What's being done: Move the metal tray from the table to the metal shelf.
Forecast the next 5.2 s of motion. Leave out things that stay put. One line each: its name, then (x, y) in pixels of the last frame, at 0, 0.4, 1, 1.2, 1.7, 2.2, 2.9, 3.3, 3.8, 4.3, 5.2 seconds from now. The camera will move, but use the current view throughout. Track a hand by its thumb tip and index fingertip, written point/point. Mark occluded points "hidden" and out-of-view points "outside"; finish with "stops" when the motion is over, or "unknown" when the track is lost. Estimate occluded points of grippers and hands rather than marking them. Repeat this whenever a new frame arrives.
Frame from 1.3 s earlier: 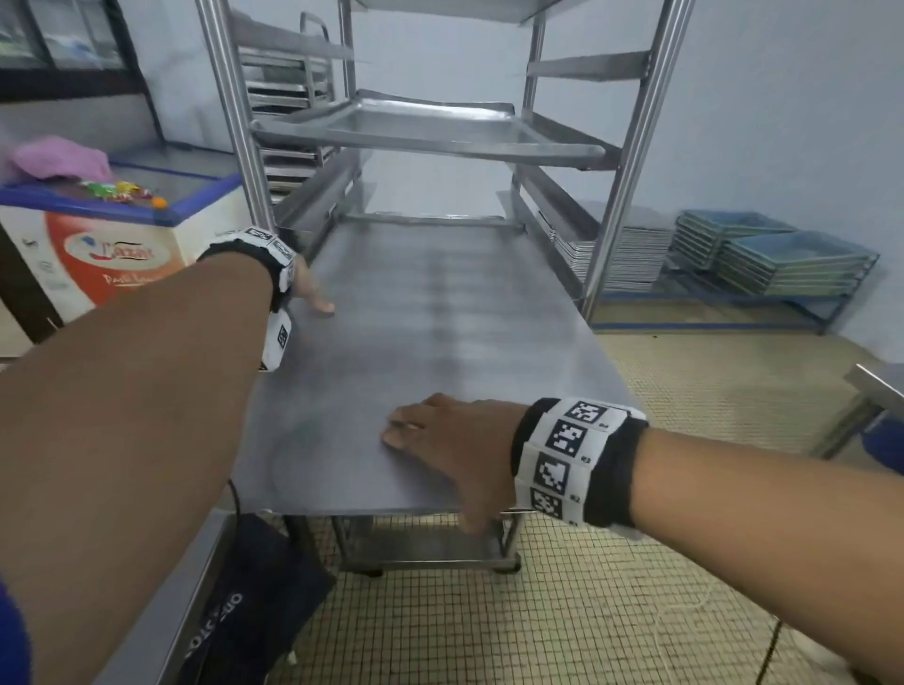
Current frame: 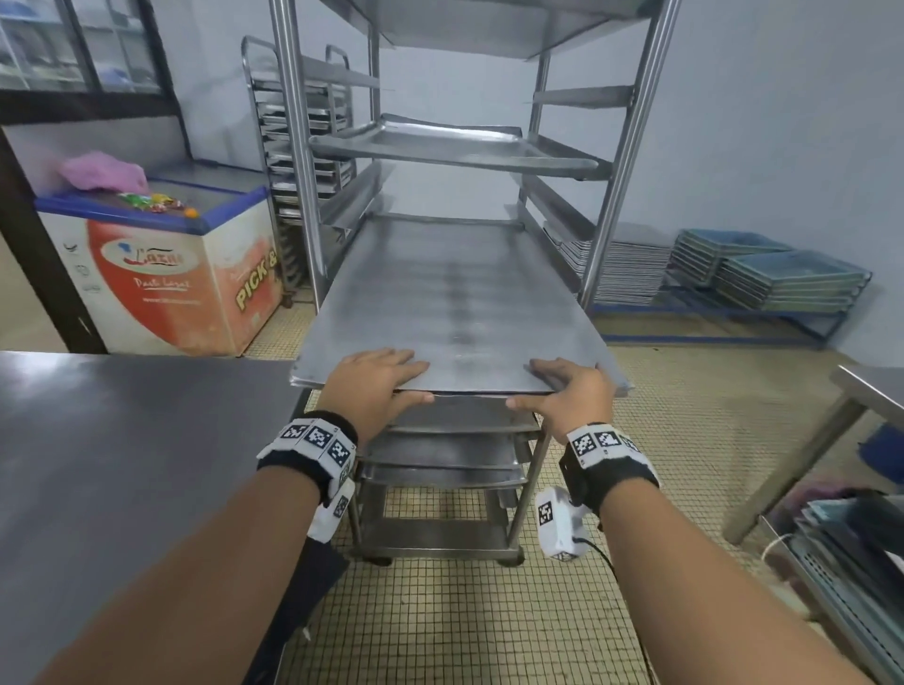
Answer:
flat metal baking tray: (455, 292) (451, 265) (457, 238) (456, 234) (455, 231) (455, 227) (459, 223) (462, 215) (459, 201) (452, 187) (441, 171)
tall wheeled steel tray rack: (455, 247) (455, 247) (455, 247) (455, 247) (455, 247) (455, 247) (456, 233) (457, 227) (454, 217) (448, 207) (440, 191)
left hand: (439, 393)/(426, 363) (431, 341)/(423, 315) (436, 291)/(430, 274) (435, 285)/(429, 268) (435, 281)/(430, 263) (324, 188)/(284, 173) (320, 168)/(291, 156) (333, 166)/(306, 153) (342, 157)/(320, 146) (350, 151)/(332, 140) (363, 138)/(349, 138)
right hand: (502, 401)/(526, 367) (492, 342)/(499, 330) (484, 298)/(494, 287) (483, 293)/(492, 282) (480, 284)/(490, 278) (604, 217)/(633, 216) (603, 198)/(633, 193) (591, 192)/(619, 185) (570, 182)/(595, 172) (551, 171)/(575, 159) (522, 157)/(536, 158)

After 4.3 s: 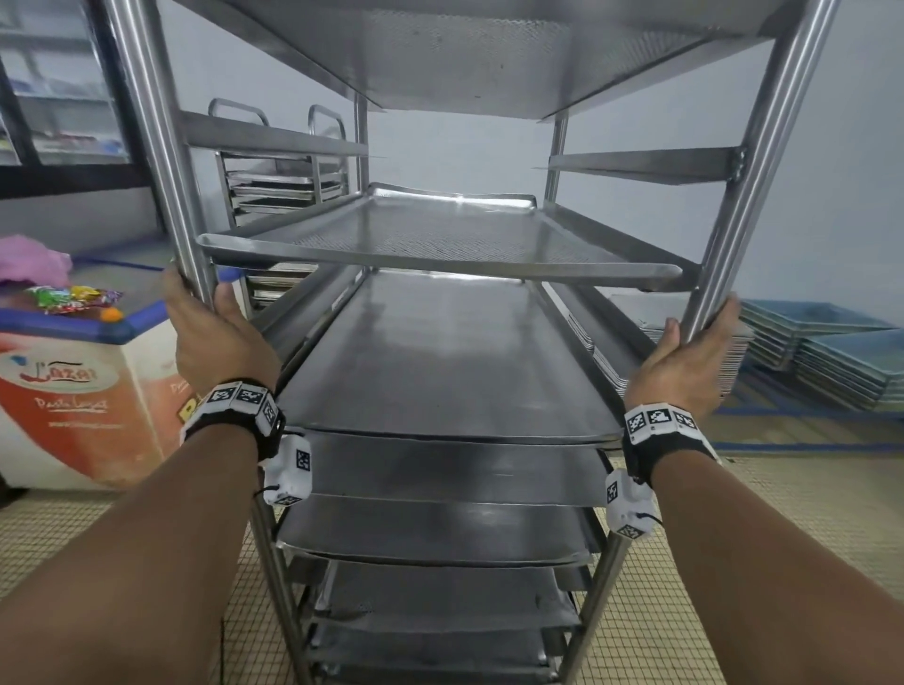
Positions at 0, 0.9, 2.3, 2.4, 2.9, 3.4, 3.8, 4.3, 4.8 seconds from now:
flat metal baking tray: (452, 350) (440, 280) (430, 235) (431, 232) (430, 224) (424, 217) (420, 213) stops
tall wheeled steel tray rack: (452, 333) (442, 284) (434, 244) (436, 242) (433, 234) (427, 226) (423, 223) stops
left hand: (212, 291)/(171, 268) (301, 234)/(280, 234) (351, 206)/(336, 205) (354, 204)/(338, 203) (362, 199)/(347, 197) (361, 197)/(349, 194) (362, 192)/(351, 191) stops
right hand: (681, 322)/(742, 298) (578, 257)/(601, 257) (515, 222)/(530, 220) (514, 222)/(527, 221) (504, 215)/(515, 215) (489, 207)/(500, 208) (480, 203)/(489, 204) (472, 202)/(480, 202) (470, 201)/(477, 201)

